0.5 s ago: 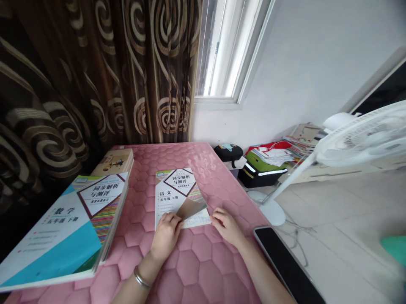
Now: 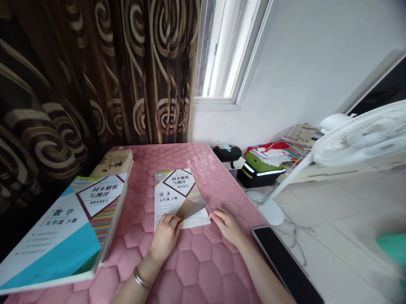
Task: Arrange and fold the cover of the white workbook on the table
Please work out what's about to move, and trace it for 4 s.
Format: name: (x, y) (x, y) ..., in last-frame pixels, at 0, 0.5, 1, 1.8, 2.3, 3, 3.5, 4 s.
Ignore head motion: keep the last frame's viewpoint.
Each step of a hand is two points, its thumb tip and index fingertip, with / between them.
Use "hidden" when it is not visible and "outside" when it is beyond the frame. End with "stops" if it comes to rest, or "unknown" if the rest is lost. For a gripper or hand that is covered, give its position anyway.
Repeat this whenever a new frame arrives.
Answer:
left hand: (180, 222)/(182, 223) (180, 222)/(182, 223) (182, 224)/(184, 223) (192, 218)/(193, 225) (193, 219)/(194, 223) (192, 219)/(194, 223) (197, 224)/(195, 222) (192, 219)/(195, 222)
right hand: (212, 213)/(211, 222) (218, 221)/(208, 223) unknown

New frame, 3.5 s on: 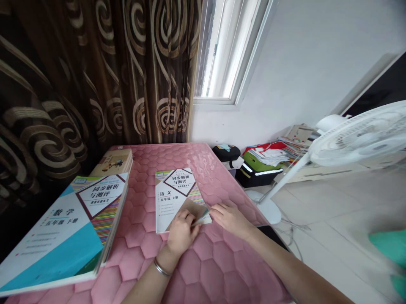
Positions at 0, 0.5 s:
right hand: (215, 214)/(210, 215) (206, 210)/(204, 214)

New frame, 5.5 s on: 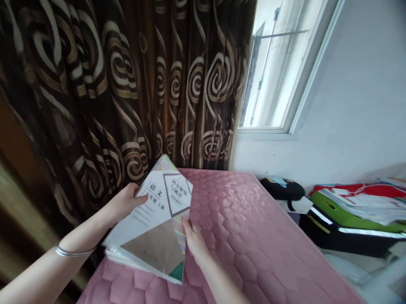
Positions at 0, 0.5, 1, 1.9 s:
white Chinese workbook: (157, 218) (239, 205) (241, 215) (239, 215)
left hand: (151, 197)/(143, 194) (219, 199)/(217, 199) (217, 213)/(213, 205) (218, 222)/(215, 210)

